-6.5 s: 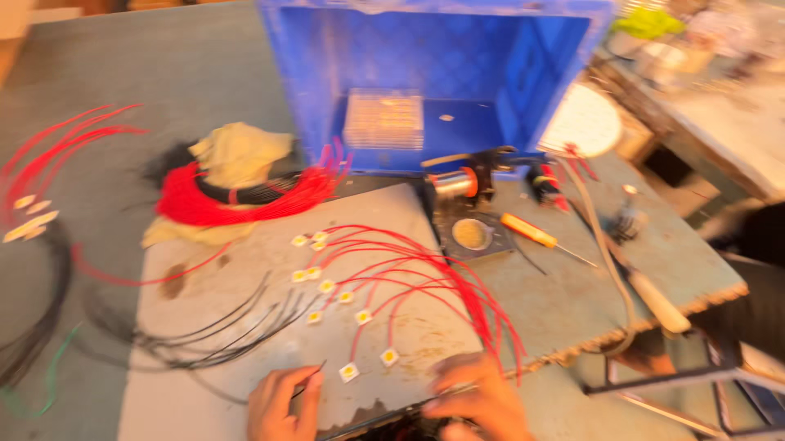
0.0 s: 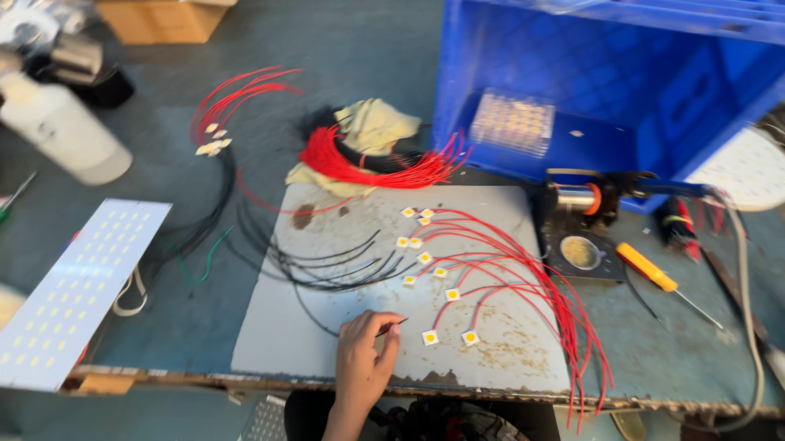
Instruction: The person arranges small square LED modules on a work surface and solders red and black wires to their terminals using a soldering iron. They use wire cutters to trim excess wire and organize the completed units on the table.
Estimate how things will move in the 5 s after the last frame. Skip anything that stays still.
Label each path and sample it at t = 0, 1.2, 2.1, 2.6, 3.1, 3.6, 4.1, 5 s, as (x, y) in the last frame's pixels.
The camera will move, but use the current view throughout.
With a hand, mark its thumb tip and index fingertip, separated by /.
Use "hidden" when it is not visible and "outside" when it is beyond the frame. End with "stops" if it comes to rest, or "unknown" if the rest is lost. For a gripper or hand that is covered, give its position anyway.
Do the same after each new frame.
green-handled wire cutters: hidden (451, 316) (450, 321) (457, 312) (464, 240) (334, 213) (325, 210) (325, 210)
black wire: (321, 325) (346, 323) (347, 326) (346, 325) (344, 330) (345, 329) (335, 313) (421, 270)
left hand: (397, 329)/(398, 321) (413, 327)/(414, 325) (413, 330)/(416, 330) (410, 325)/(417, 325) (411, 320)/(415, 315) (420, 336)/(419, 325) (437, 312)/(439, 302) (540, 257)/(544, 252)

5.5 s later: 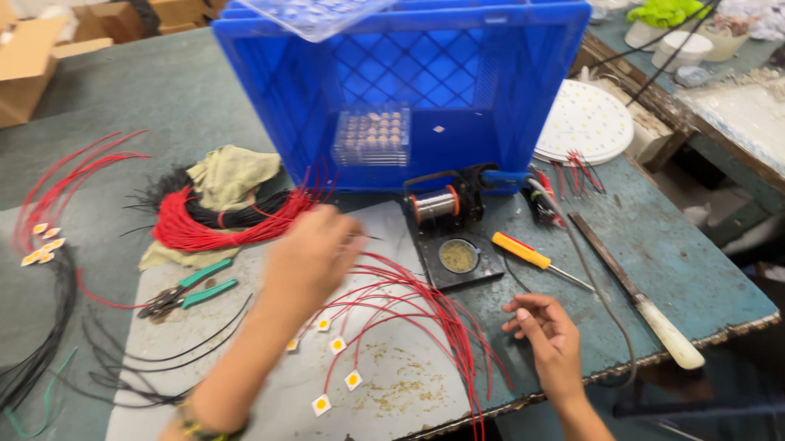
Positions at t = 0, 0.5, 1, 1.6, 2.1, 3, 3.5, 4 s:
blue soldering iron: (500, 178) (507, 175) (522, 170) (477, 207) (399, 301) (351, 340) (345, 348) (340, 353)
black wire: (285, 352) (248, 394) outside (202, 428) (212, 432) (221, 433) (225, 433) (229, 430)
left hand: (356, 244)/(351, 235) (150, 373)/(139, 367) (345, 415)/(338, 410) (340, 390)/(333, 383) (360, 392)/(348, 390) (366, 396)/(353, 395) stops
right hand: (521, 310)/(518, 296) (521, 183)/(537, 177) (531, 159)/(537, 167) (558, 219)/(547, 218) (456, 281)/(459, 262) (430, 329)/(430, 309) (421, 338)/(424, 318) (413, 341)/(419, 321)

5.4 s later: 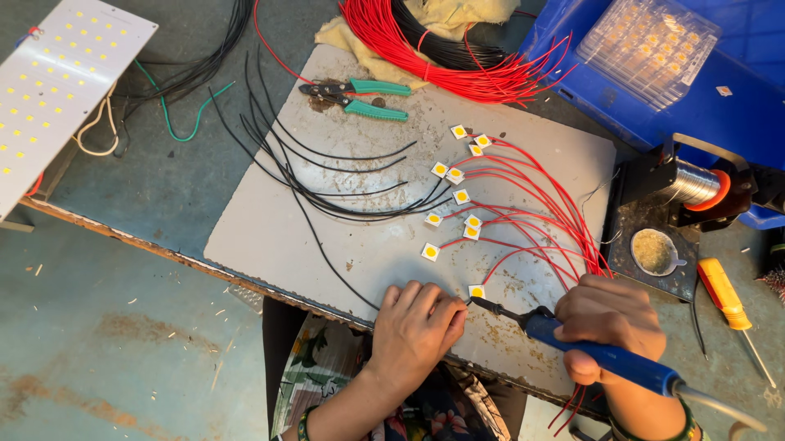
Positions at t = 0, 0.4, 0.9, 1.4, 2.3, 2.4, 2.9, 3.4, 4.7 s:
blue soldering iron: (570, 339) (606, 332) (581, 330) (576, 332) (605, 326) (637, 316) (713, 237) (738, 215) (711, 221)
black wire: (326, 258) (325, 258) (327, 259) (326, 259) (325, 257) (325, 257) (335, 278) stops
square LED module with red lead: (430, 251) (430, 251) (430, 251) (430, 251) (430, 251) (430, 251) (430, 251) hidden (457, 270)
left hand: (460, 312)/(453, 310) (459, 312)/(455, 309) (461, 312)/(454, 310) (467, 315)/(459, 307) (467, 313)/(458, 307) (468, 312)/(459, 307) (453, 299)/(443, 279) (473, 244)/(470, 219) (473, 246)/(478, 240)
right hand: (573, 359)/(572, 323) (628, 359)/(615, 315) (594, 348)/(586, 313) (582, 340)/(581, 311) (642, 354)/(627, 309) (690, 354)/(677, 301) (746, 255)/(762, 243) (779, 221)/(759, 216) (754, 222)/(718, 225)

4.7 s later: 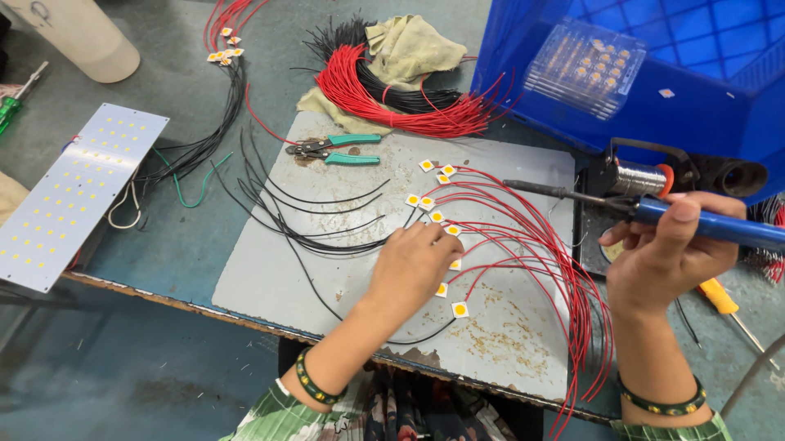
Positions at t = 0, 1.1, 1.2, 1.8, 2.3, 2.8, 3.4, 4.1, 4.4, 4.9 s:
blue soldering iron: (656, 212) (610, 275) (609, 279) (541, 294) (518, 301) (513, 302) (513, 302) (508, 303) (496, 317) (520, 298)
black wire: hidden (318, 283) (317, 291) (303, 300) (307, 300) (307, 300) (308, 304) stops
square LED module with red lead: (455, 263) (429, 258) stops
left hand: (456, 265)/(459, 259) (417, 301)/(411, 295) (422, 307)/(418, 298) (432, 311)/(426, 303) stops
right hand: (687, 207)/(667, 215) (624, 271)/(620, 258) (623, 276)/(615, 260) (528, 291)/(530, 276) (500, 300)/(507, 286) (493, 302)/(503, 286) (493, 300)/(503, 285) (483, 298)/(498, 286) (472, 308)/(491, 299) (503, 294)/(512, 281)

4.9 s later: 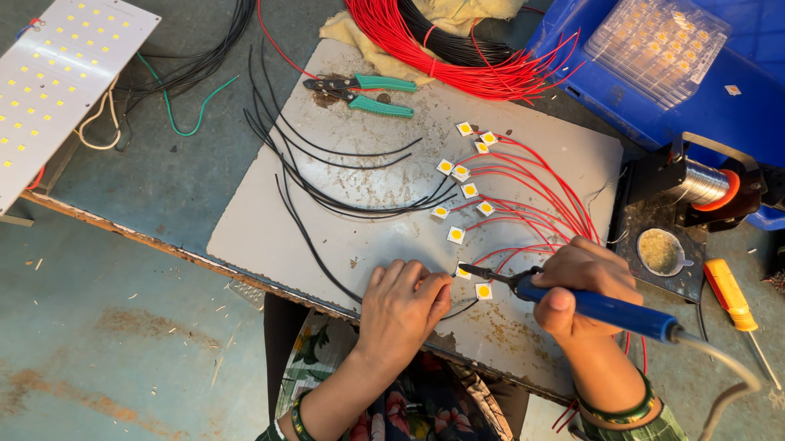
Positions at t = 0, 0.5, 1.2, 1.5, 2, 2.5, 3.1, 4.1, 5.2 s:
blue soldering iron: (564, 298) (618, 238) (686, 204) (680, 202) (668, 200) (660, 202) (649, 217) (556, 295) (537, 303)
black wire: (328, 164) (328, 164) (328, 164) (328, 164) (328, 164) (309, 155) (309, 162) (327, 268) (328, 269)
square LED module with red lead: (456, 235) (456, 235) (458, 247) (458, 252) (459, 260) stops
left hand: (448, 290)/(443, 282) (451, 291)/(446, 279) (466, 218)/(473, 207) (450, 224)/(454, 218) (437, 255)/(444, 244) (395, 175)/(388, 170) (394, 174)/(388, 170) (443, 289)/(439, 283) (444, 287)/(439, 281)
right hand: (551, 294)/(550, 276) (655, 237)/(617, 232) (742, 194)/(681, 203) (736, 189)/(675, 197) (720, 194)/(664, 198) (706, 200)/(656, 199) (694, 214)/(642, 211) (553, 299)/(541, 272) (524, 303)/(525, 283)

